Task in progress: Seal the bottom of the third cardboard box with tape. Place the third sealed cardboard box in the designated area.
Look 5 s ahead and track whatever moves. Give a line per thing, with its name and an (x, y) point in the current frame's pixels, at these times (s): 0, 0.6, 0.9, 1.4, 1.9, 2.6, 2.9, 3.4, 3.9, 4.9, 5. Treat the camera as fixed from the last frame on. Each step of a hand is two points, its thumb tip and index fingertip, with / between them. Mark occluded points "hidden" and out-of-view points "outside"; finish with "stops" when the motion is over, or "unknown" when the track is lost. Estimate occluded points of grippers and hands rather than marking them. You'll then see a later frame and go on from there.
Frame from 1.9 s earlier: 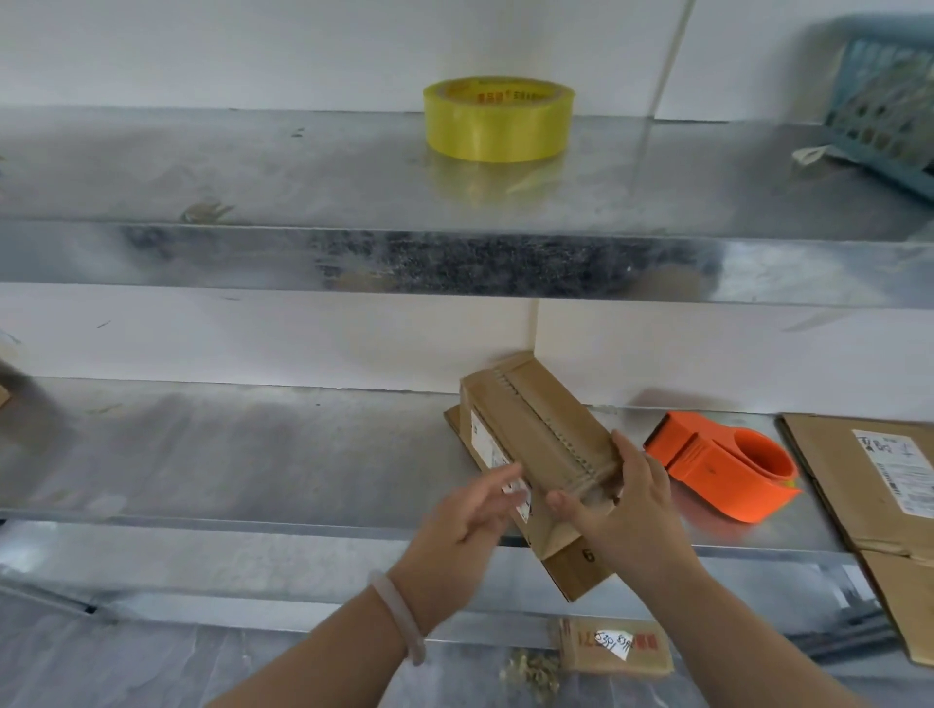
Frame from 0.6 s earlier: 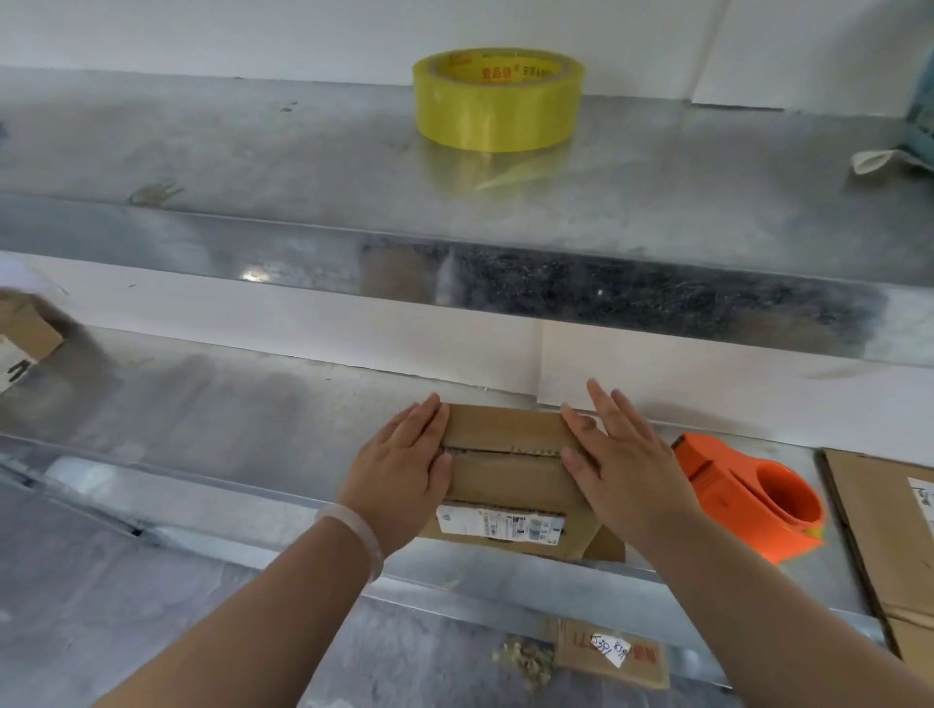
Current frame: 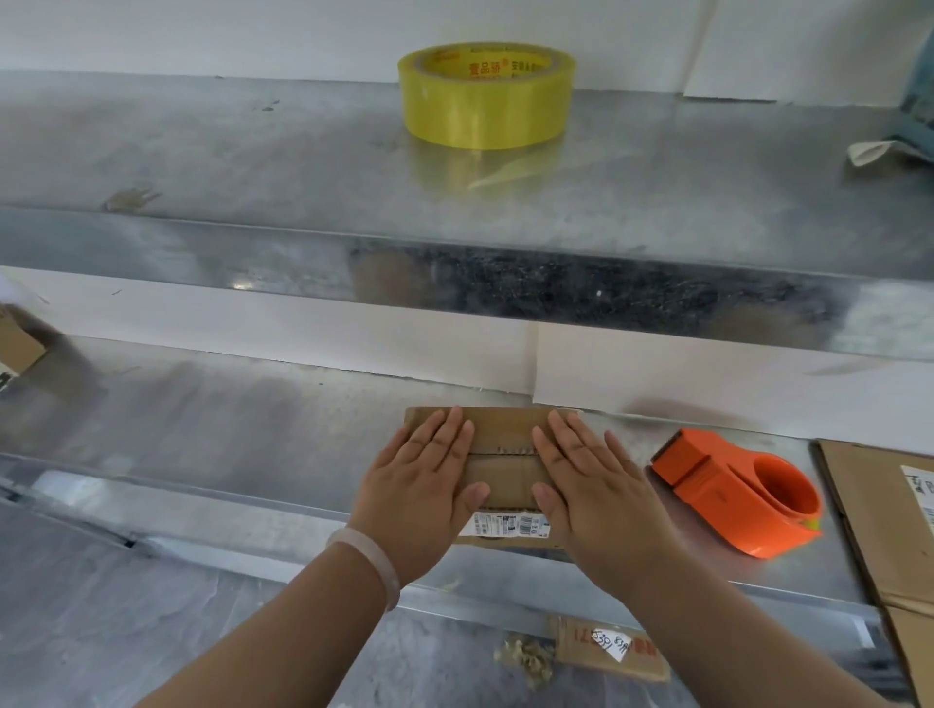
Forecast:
small cardboard box with printed logo: (499, 476) (493, 471) (494, 470) (499, 471) (472, 476) (451, 452) stops
left hand: (478, 472)/(461, 440) (422, 444)/(408, 394) (422, 442)/(413, 397) (410, 432)/(426, 429) (375, 451)/(387, 429) (383, 480)/(374, 450) (358, 438)/(299, 367) (385, 468)/(374, 406) (369, 420)/(371, 454) (329, 404)/(324, 367) (324, 407)/(318, 370)
right hand: (538, 471)/(542, 440) (553, 462)/(564, 402) (558, 448)/(571, 391) (584, 415)/(555, 447) (567, 454)/(542, 446) (525, 480)/(528, 452) (542, 450)/(584, 377) (521, 469)/(534, 392) (522, 447)/(510, 457) (567, 425)/(579, 395) (563, 429)/(574, 396)

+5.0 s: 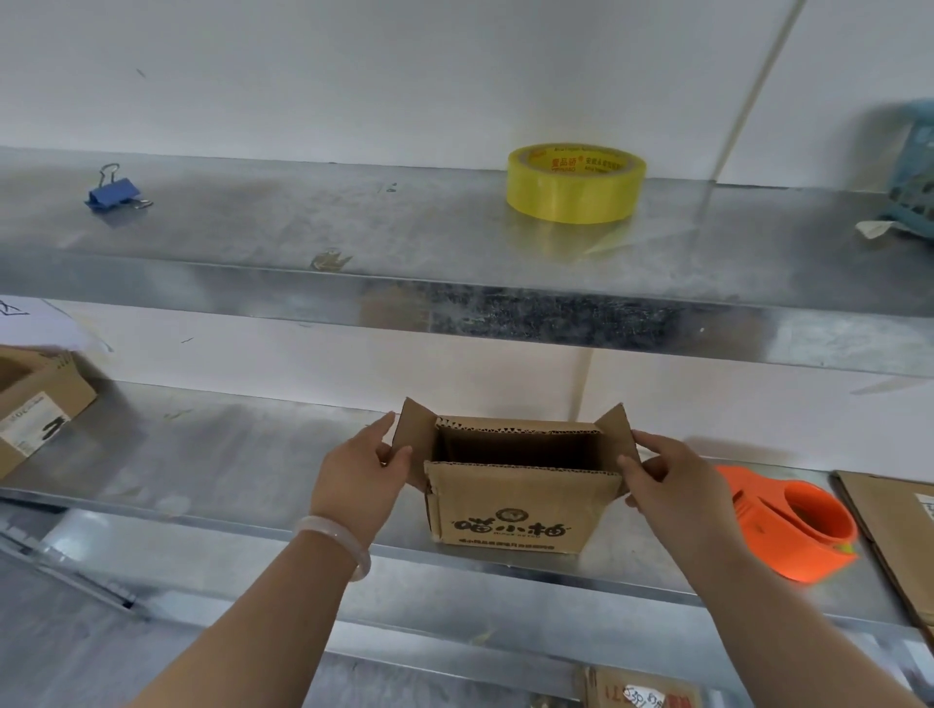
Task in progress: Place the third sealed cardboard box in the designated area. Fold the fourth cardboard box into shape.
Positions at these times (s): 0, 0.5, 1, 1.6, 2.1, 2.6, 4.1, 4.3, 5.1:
small cardboard box with printed logo: (515, 483) (425, 506) (201, 518) (20, 473) (19, 424) (20, 421) hidden hidden hidden
left hand: (404, 440)/(394, 407) (295, 489)/(295, 458) (42, 534)/(35, 497) outside outside outside (231, 551)/(303, 480) outside/(579, 615) outside
right hand: (624, 456)/(627, 428) (524, 450)/(518, 421) (314, 446)/(312, 418) (136, 393)/(139, 374) (133, 355)/(159, 343) (29, 448)/(82, 432) (219, 636)/(368, 547) outside outside

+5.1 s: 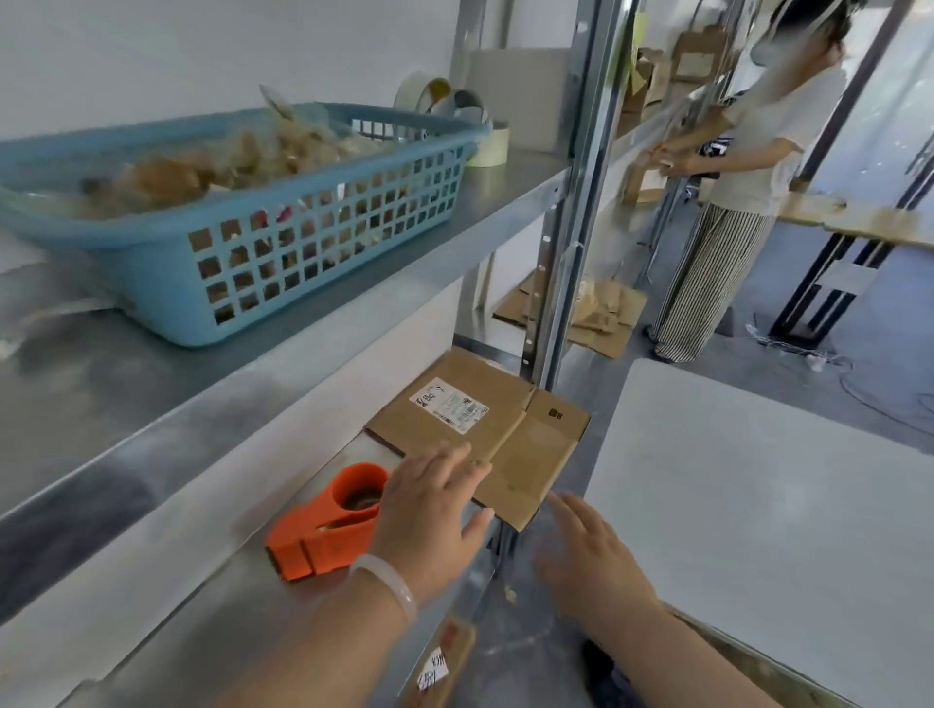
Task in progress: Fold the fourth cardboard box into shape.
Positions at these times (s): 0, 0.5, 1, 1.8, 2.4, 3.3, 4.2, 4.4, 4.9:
larger cardboard box with white label: (479, 431) (479, 431) (527, 423) (284, 587) outside outside outside stops
left hand: (489, 506)/(487, 465) (489, 445)/(480, 426) (467, 411)/(444, 380) outside outside outside outside outside outside
right hand: (535, 541)/(551, 478) (538, 456)/(581, 446) (590, 415)/(586, 409) (389, 489)/(380, 465) (196, 654)/(149, 585) (124, 683)/(113, 522) outside/(88, 617) (106, 707)/(86, 612) outside/(79, 613)

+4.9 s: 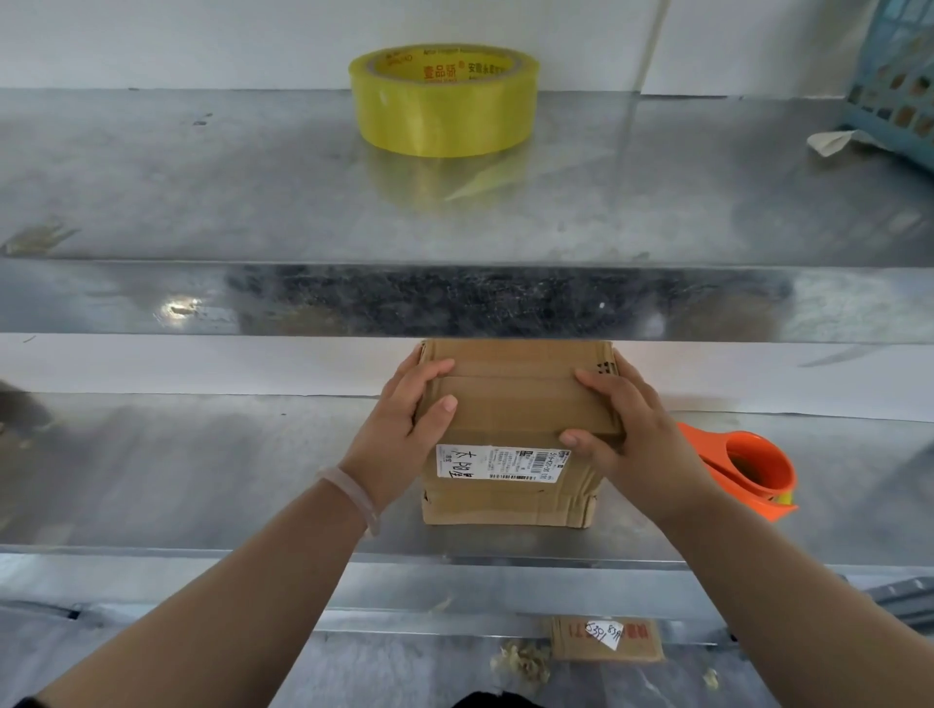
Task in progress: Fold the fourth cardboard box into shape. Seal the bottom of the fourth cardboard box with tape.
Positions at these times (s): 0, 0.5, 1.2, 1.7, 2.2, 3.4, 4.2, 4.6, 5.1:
larger cardboard box with white label: (517, 431) (507, 457) (470, 485) (508, 483) (514, 482) (528, 480) (539, 479) (516, 477) (516, 477)
orange tape dispenser: (743, 470) (743, 470) (743, 470) (743, 470) (743, 470) (716, 468) (723, 455) (824, 454) (851, 457)
left hand: (451, 397)/(456, 360) (435, 452)/(439, 408) (410, 449)/(415, 415) (459, 451)/(478, 415) (464, 447)/(482, 419) (517, 444)/(493, 403) (542, 441)/(512, 397) (836, 555)/(771, 414) (865, 586)/(785, 395)
right hand: (567, 436)/(577, 368) (556, 478)/(567, 409) (511, 493)/(526, 428) (571, 458)/(557, 414) (580, 470)/(563, 424) (733, 484)/(740, 449) (723, 477)/(743, 483) (847, 455)/(757, 450) outside/(799, 474)

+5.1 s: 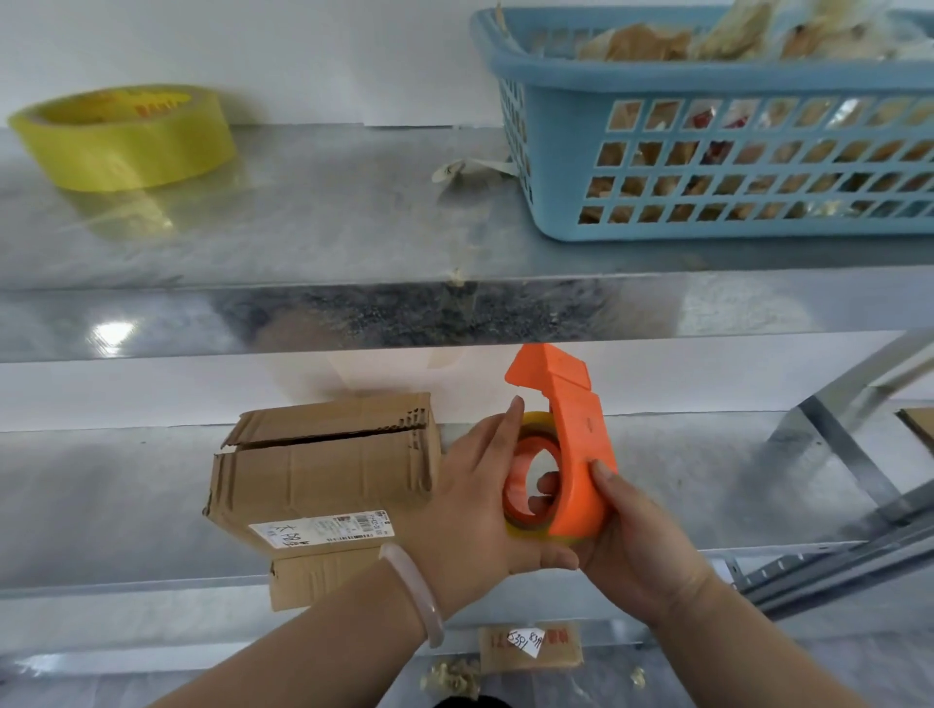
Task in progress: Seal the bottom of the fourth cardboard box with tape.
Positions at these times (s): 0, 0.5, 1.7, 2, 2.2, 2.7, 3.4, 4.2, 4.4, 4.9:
orange tape dispenser: (559, 450) (594, 470) (600, 525) (609, 526) (605, 524) (597, 533) (597, 525) (603, 528) (608, 525) (642, 514)
left hand: (582, 570)/(520, 395) (533, 452)/(541, 448) (517, 500)/(541, 512) (513, 474)/(521, 485) (534, 502)/(556, 517) (521, 506)/(532, 516) (529, 470)/(523, 480) (523, 461)/(522, 459) (527, 452)/(523, 453) (502, 411)/(489, 412)
right hand: (606, 488)/(540, 468) (656, 500)/(591, 495) (648, 572)/(584, 525) (648, 571)/(589, 525) (641, 566)/(586, 522) (639, 571)/(582, 523) (639, 567)/(593, 520) (656, 572)/(608, 507) (659, 570)/(615, 505) (695, 557)/(650, 500)

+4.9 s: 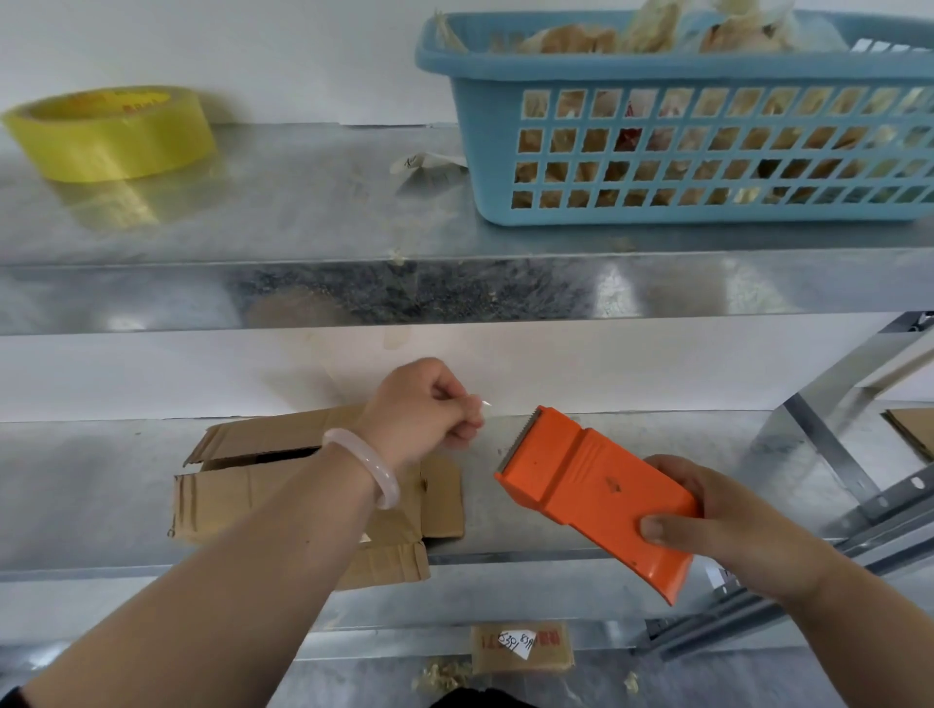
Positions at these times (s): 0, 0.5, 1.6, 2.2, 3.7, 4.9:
orange tape dispenser: (600, 496) (622, 501) (601, 490) (541, 481) (673, 521) (641, 471)
strip of clear tape: (493, 423) (469, 411) (362, 430) (302, 460) (436, 408) hidden
left hand: (474, 400)/(461, 401) (399, 364)/(388, 369) (193, 392)/(181, 406) (103, 445)/(90, 458) (266, 320)/(285, 337) (547, 516)/(593, 509)
right hand: (647, 537)/(616, 487) (641, 536)/(641, 446) (641, 520)/(607, 442) (581, 496)/(539, 423) (679, 548)/(659, 500) (619, 468)/(619, 443)

